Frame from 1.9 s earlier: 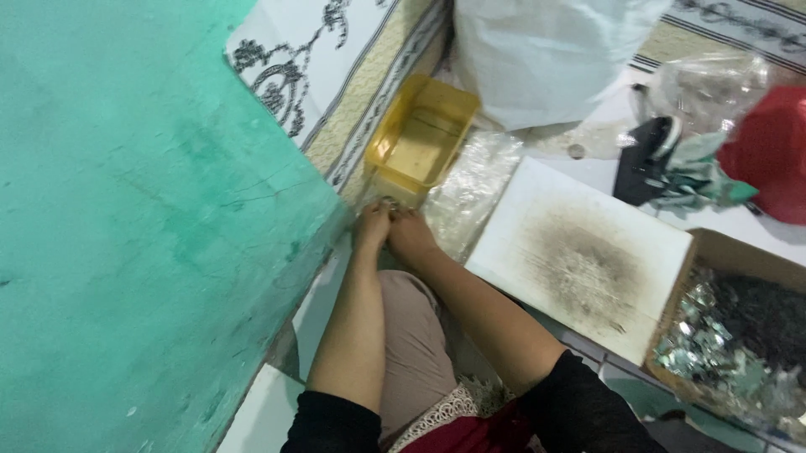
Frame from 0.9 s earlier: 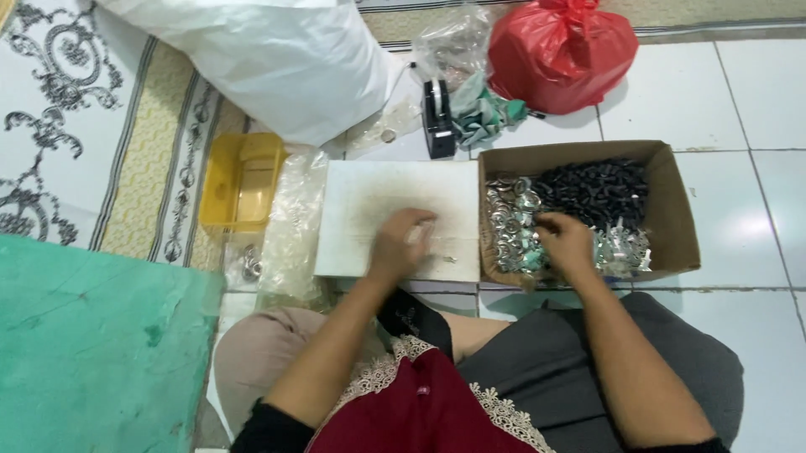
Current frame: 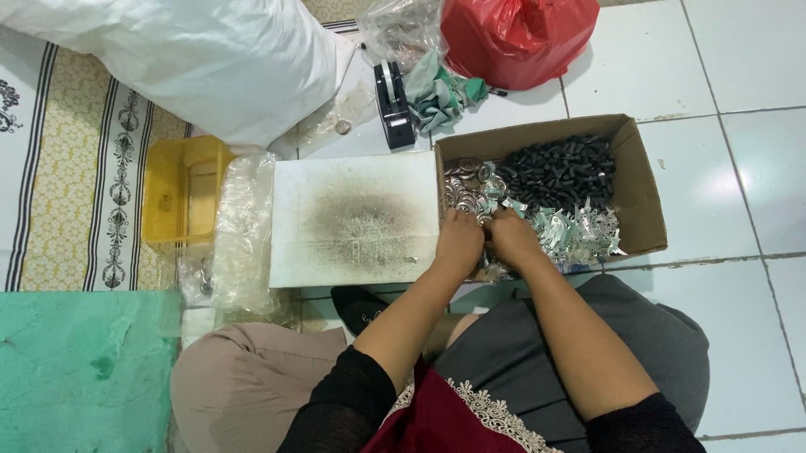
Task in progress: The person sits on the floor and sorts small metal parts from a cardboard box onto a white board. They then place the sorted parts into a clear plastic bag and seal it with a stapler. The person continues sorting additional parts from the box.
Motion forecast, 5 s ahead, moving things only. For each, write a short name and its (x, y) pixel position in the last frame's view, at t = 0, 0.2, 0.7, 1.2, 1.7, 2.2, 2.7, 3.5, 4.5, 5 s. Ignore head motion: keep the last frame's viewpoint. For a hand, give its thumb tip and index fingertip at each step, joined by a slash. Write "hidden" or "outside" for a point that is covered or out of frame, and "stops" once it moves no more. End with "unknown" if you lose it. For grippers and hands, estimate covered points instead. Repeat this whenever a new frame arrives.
bunch of round silver metal parts: hidden hidden (481, 221) (475, 219) (449, 222) (426, 231) (392, 233) (372, 221) (379, 221) (379, 221)
left hand: (470, 234)/(470, 235) (470, 233)/(472, 236) (477, 211)/(481, 200) (472, 209)/(474, 189) (449, 224)/(441, 209) (427, 240)/(415, 224) (377, 233)/(376, 219) (356, 225)/(350, 213) (467, 236)/(469, 230) (465, 242)/(462, 235)
right hand: (488, 241)/(489, 236) (490, 244)/(486, 232) (487, 237)/(485, 230) (482, 248)/(484, 232) (474, 242)/(475, 232) (443, 234)/(450, 216) (400, 235)/(408, 219) (385, 222)/(386, 206) (469, 234)/(467, 218) (469, 236)/(470, 224)

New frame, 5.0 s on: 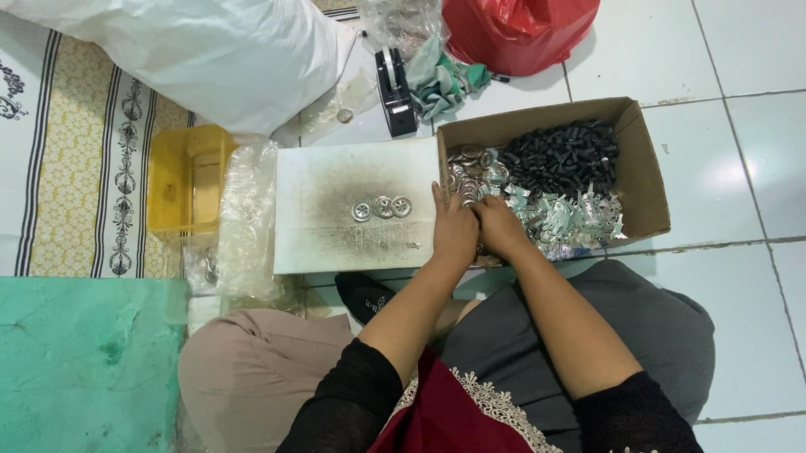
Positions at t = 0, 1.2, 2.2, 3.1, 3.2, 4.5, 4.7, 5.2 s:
bunch of round silver metal parts: hidden (479, 207) (387, 224) (377, 214) (377, 214) (383, 215) stops
bunch of round silver metal parts: hidden hidden hidden hidden hidden (487, 214) (486, 205) (478, 197)
left hand: (466, 228)/(463, 222) (475, 213)/(475, 203) (377, 228)/(360, 208) (382, 209)/(378, 196) (409, 214)/(409, 202) (481, 223)/(483, 215) (483, 218)/(479, 204) (468, 210)/(462, 191)
right hand: (470, 224)/(471, 212) (481, 219)/(484, 203) (389, 225)/(396, 213) (451, 183)/(455, 168) (465, 187)/(469, 174) (494, 224)/(496, 209) (494, 213)/(497, 197) (489, 208)/(493, 189)

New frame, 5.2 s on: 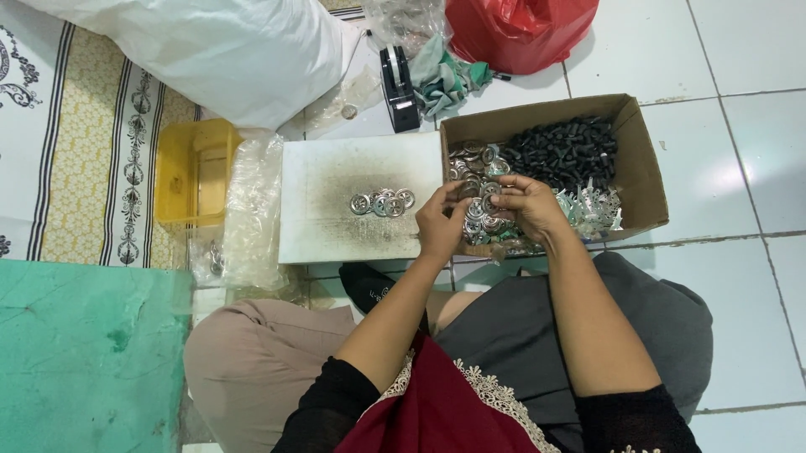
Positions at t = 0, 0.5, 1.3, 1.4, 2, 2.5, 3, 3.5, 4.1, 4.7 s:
bunch of round silver metal parts: (479, 190) (436, 199) (371, 205) (365, 204) (365, 204) (365, 204) (365, 204) (365, 204) (365, 204) hidden
bunch of round silver metal parts: hidden hidden hidden hidden hidden hidden hidden hidden (477, 191) (403, 212)
left hand: (469, 201)/(463, 183) (429, 199)/(419, 188) (349, 195)/(343, 187) (350, 196)/(343, 187) (482, 219)/(482, 220) (466, 222)/(463, 220) (470, 218)/(468, 216) (468, 217)/(470, 211) (468, 195)/(470, 184) (400, 216)/(395, 209)
right hand: (490, 200)/(493, 181) (442, 202)/(448, 182) (394, 195)/(387, 178) (409, 190)/(402, 173) (479, 216)/(478, 207) (479, 217)/(479, 213) (487, 229)/(481, 213) (484, 234)/(485, 221) (483, 198)/(487, 183) (408, 221)/(409, 198)

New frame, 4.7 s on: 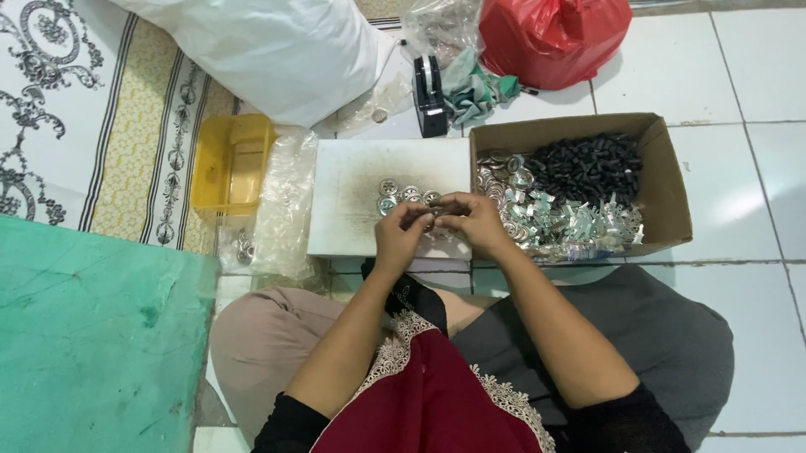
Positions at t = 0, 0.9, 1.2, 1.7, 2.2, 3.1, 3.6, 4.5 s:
bunch of round silver metal parts: (432, 214) (409, 214) (409, 214) (409, 214) (409, 214) (409, 214) hidden hidden
bunch of round silver metal parts: hidden hidden hidden hidden hidden (517, 196) (451, 201) (401, 200)
left hand: (431, 216)/(427, 209) (374, 191)/(369, 178) (451, 201)/(453, 190) (503, 229)/(499, 226) (502, 223)/(502, 225) (504, 196)/(505, 193) (447, 197)/(441, 192) (399, 214)/(382, 187)
right hand: (438, 221)/(440, 201) (446, 192)/(446, 178) (509, 198)/(512, 185) (517, 230)/(518, 225) (516, 234)/(512, 229) (521, 203)/(531, 188) (456, 209)/(463, 190) (411, 209)/(414, 191)

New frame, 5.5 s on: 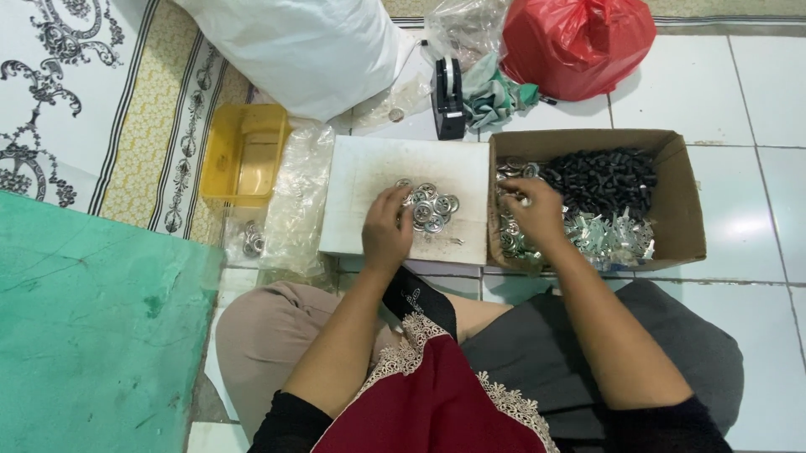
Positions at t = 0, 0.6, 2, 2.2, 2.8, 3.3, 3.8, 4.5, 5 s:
bunch of round silver metal parts: hidden hidden hidden (528, 226) (511, 216) (446, 229) (417, 204) (423, 205) hidden
left hand: (410, 206)/(411, 188) (515, 244)/(515, 246) (524, 227)/(523, 229) (532, 221)/(525, 217) (509, 219)/(497, 214) (429, 225)/(428, 226) (402, 210)/(395, 196) (405, 215)/(406, 200) (517, 243)/(520, 242)
right hand: (504, 199)/(503, 182) (524, 237)/(518, 228) (516, 257)/(525, 251) (522, 257)/(524, 250) (520, 219)/(528, 207) (449, 231)/(453, 214) (422, 201)/(427, 185) (513, 207)/(511, 192) (531, 242)/(525, 234)

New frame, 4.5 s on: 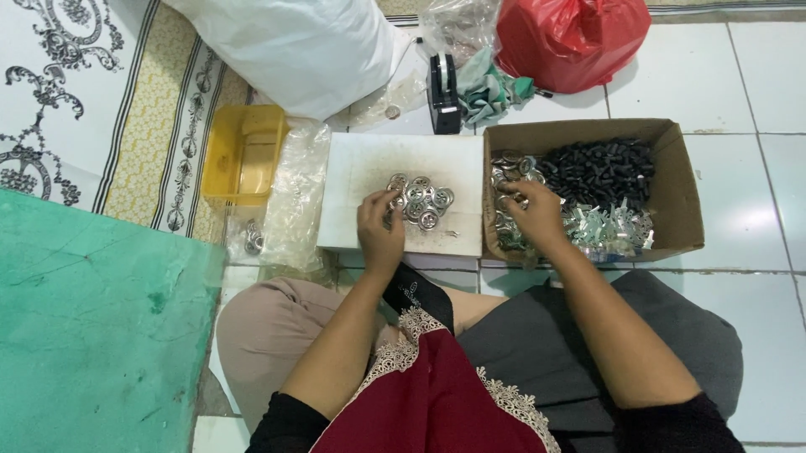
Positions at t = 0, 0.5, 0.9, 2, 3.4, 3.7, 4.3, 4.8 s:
bunch of round silver metal parts: hidden hidden hidden (532, 211) (416, 191) (406, 189) stops
left hand: (399, 209)/(399, 194) (512, 237)/(516, 235) (510, 228)/(507, 228) (525, 218)/(527, 212) (404, 201)/(392, 194) (395, 200)/(386, 184) (376, 190)/(372, 178) (515, 234)/(518, 232)
right hand: (507, 200)/(505, 185) (527, 236)/(521, 228) (526, 244)/(524, 230) (541, 221)/(545, 204) (420, 206)/(419, 183) (417, 200)/(413, 179) (497, 184)/(501, 166) (520, 238)/(519, 229)

